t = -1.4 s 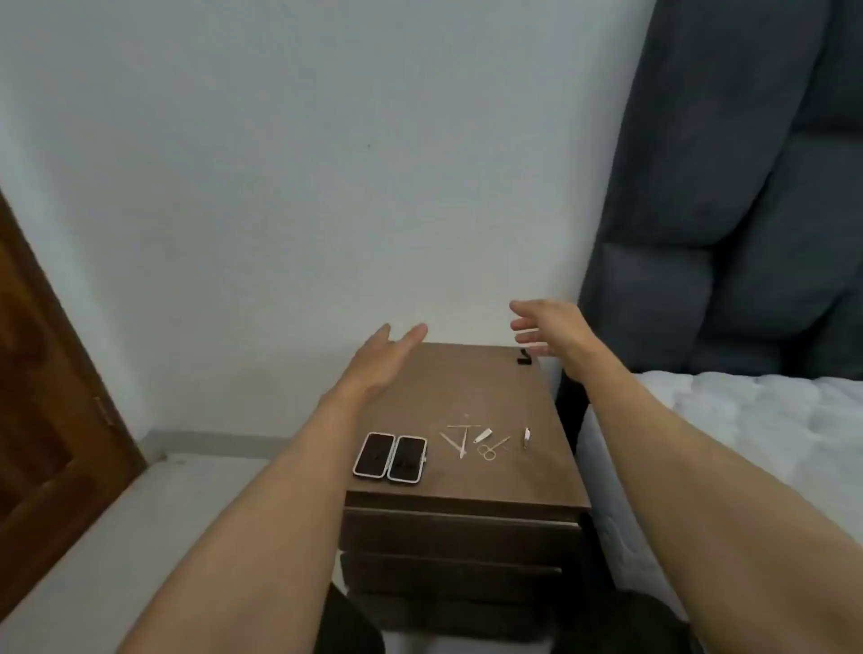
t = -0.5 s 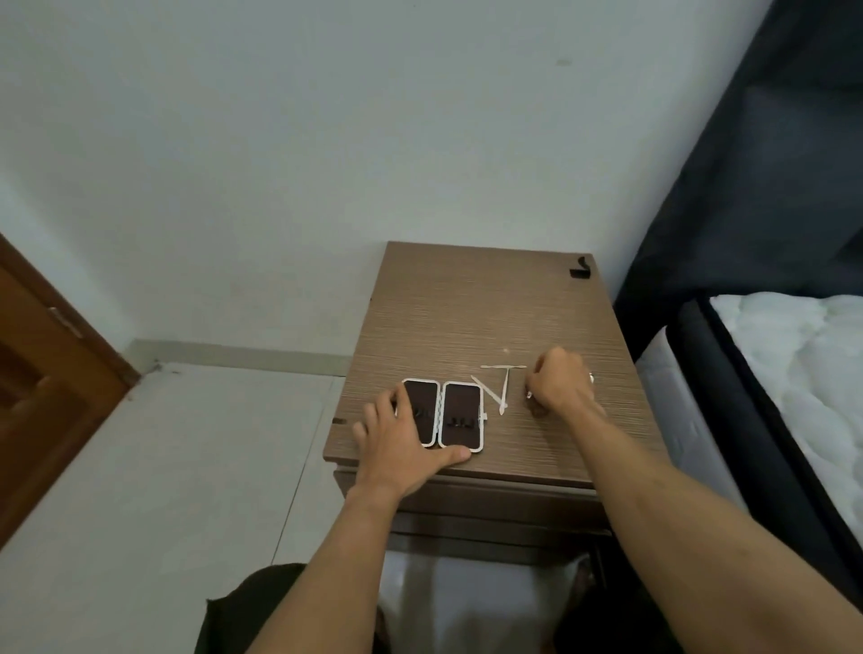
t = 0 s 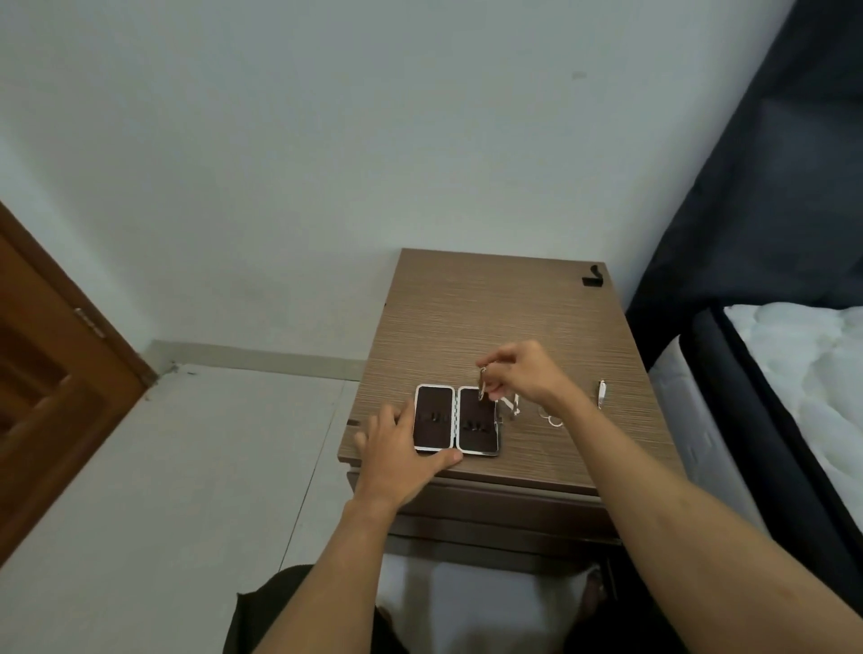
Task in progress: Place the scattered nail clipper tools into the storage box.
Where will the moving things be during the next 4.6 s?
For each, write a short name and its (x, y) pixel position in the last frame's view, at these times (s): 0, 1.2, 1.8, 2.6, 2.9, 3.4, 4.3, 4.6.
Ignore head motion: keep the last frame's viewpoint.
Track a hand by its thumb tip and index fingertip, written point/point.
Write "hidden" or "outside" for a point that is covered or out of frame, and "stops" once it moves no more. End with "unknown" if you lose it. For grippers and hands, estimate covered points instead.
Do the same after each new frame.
silver nail clipper: (481, 384) (467, 419) stops
small silver scissors: (556, 419) hidden (526, 400) (475, 440) (474, 432) stops
slanted silver nail clipper: (600, 392) (600, 392) (600, 392) (600, 392) (600, 392) (563, 399) (489, 411) (483, 407)
left hand: (463, 449)/(426, 399) (458, 446)/(422, 406) (459, 445)/(420, 408) stops
right hand: (493, 375)/(484, 370) (542, 399)/(558, 406) (521, 418)/(533, 415) (483, 442)/(487, 445) (474, 432)/(487, 426) (590, 386)/(593, 388) (488, 393)/(483, 394) (487, 384)/(478, 385)

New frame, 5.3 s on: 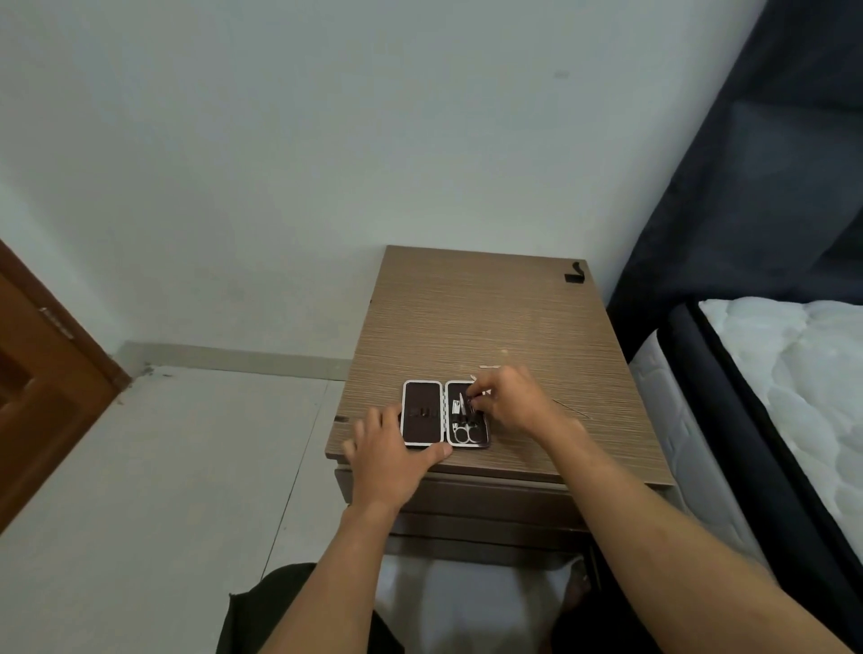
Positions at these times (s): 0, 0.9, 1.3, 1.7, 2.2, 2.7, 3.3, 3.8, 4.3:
slim metal cuticle knife: hidden (506, 376) (493, 374) (444, 372) (431, 382) (431, 407) stops
left hand: (448, 438)/(403, 407) (451, 443)/(411, 389) (449, 444)/(413, 390) (445, 444)/(412, 389) (446, 441)/(412, 389) (448, 440)/(408, 391) (451, 431)/(401, 373) (453, 437)/(412, 379) (453, 437)/(412, 382)
right hand: (474, 401)/(468, 393) (511, 385)/(512, 381) (496, 377)/(494, 381) (448, 379)/(438, 350) (431, 372)/(431, 357) (431, 412)/(432, 372) (482, 360)/(482, 343) (515, 366)/(503, 360) (506, 398)/(504, 394)

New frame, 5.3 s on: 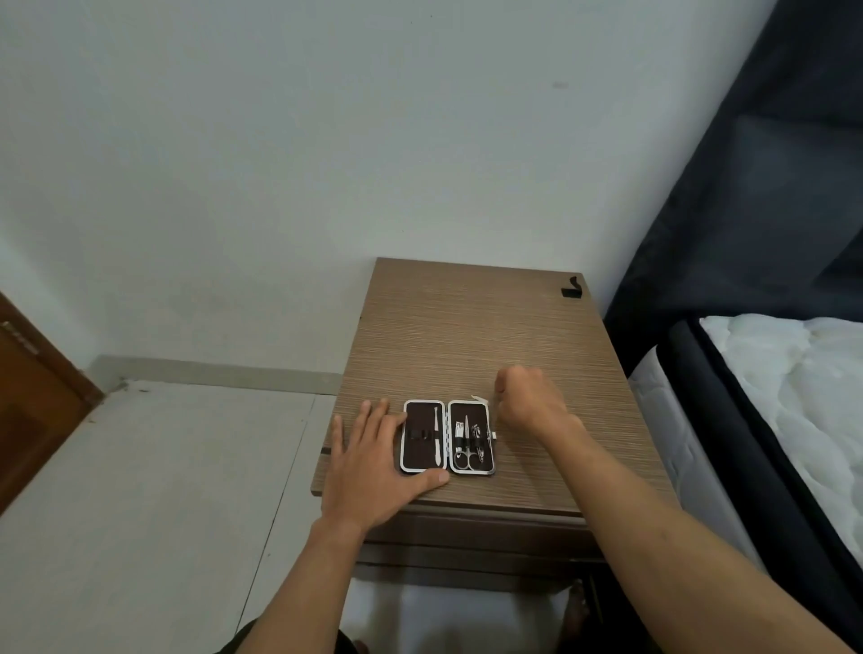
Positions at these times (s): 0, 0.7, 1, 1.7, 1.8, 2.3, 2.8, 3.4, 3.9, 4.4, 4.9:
flat metal nail file: (480, 399) (482, 396) (472, 373) (424, 406) (425, 407) (424, 433) stops
double-ended metal cuticle pusher: hidden hidden hidden (512, 396) (512, 396) (512, 396) (511, 393) (510, 391) (508, 391) (476, 375) (417, 410)
right hand: (506, 395)/(497, 387) (489, 404)/(496, 392) (483, 382)/(482, 374) (429, 408)/(425, 381) (429, 407)/(428, 380) (416, 416)/(418, 390) (467, 404)/(468, 391) (521, 395)/(520, 385) (524, 386)/(511, 382) (480, 378)/(474, 379) (426, 394)/(416, 407)

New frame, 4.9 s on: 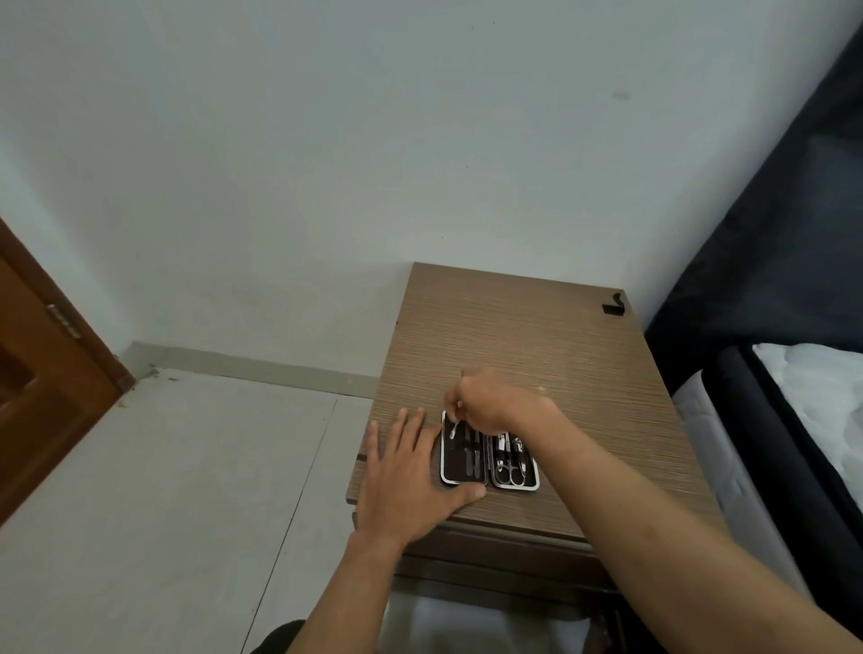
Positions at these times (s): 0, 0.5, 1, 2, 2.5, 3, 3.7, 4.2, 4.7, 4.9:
double-ended metal cuticle pusher: (456, 422) (447, 426) (453, 433) stops
thin metal ear pick: (618, 461) (618, 461) (618, 461) hidden hidden (560, 420) (475, 403) (467, 406) (461, 413) (460, 414)
right hand: (466, 406)/(455, 418) (465, 416)/(435, 403) (448, 421)/(448, 396) (497, 408)/(497, 388) (618, 444)/(616, 442) (565, 429)/(554, 433) (471, 394)/(479, 378) (462, 391)/(464, 390) stops

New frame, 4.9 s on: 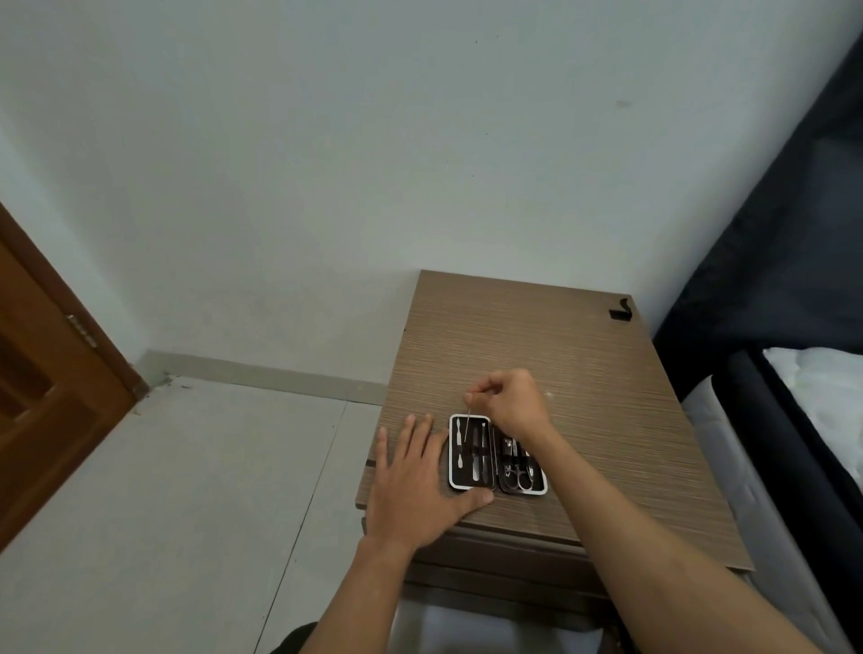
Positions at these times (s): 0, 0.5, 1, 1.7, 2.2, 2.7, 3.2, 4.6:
double-ended metal cuticle pusher: (460, 445) (460, 445) (460, 442) (461, 438) (463, 443) (462, 443) (460, 441) (467, 473)
thin metal ear pick: (468, 419) (467, 439) (470, 447) (471, 447) (471, 448) (471, 449) hidden (474, 478)
left hand: (495, 488)/(446, 417) (494, 486)/(444, 414) (495, 488)/(446, 415) (495, 487)/(444, 412) (496, 488)/(447, 413) (497, 488)/(448, 415) (495, 488)/(446, 416) (490, 488)/(460, 455)
right hand: (463, 396)/(468, 399) (456, 429)/(460, 424) (463, 457)/(461, 417) (458, 465)/(459, 424) (458, 465)/(457, 415) (460, 470)/(462, 420) (461, 461)/(453, 422) (546, 476)/(550, 481)

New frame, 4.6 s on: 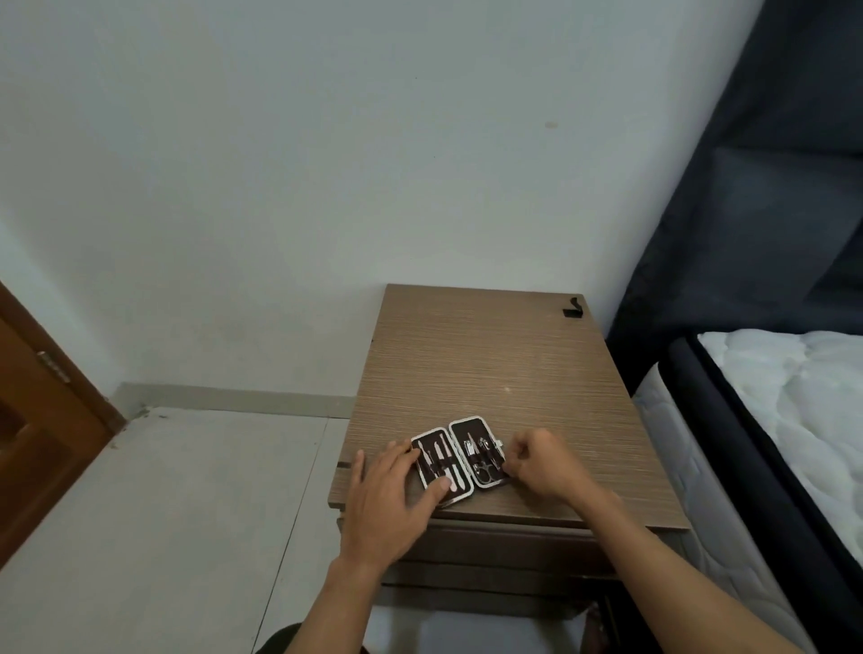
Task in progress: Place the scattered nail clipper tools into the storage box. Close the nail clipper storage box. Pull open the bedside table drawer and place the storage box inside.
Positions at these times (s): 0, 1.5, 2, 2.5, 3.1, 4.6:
checkered manicure case: (460, 460) (485, 447) (487, 446) (487, 446) (487, 446) (501, 600)
wooden drawer with white interior: (485, 549) (485, 549) (485, 549) (494, 546) outside outside
left hand: (448, 475)/(423, 450) (455, 463)/(457, 451) (449, 531)/(451, 530) (418, 560)/(416, 521) (391, 650)/outside (425, 467)/(407, 434)
right hand: (504, 463)/(508, 466) (522, 456)/(508, 451) (545, 543)/(538, 538) (600, 579)/(576, 530) outside (531, 632)/(513, 564)

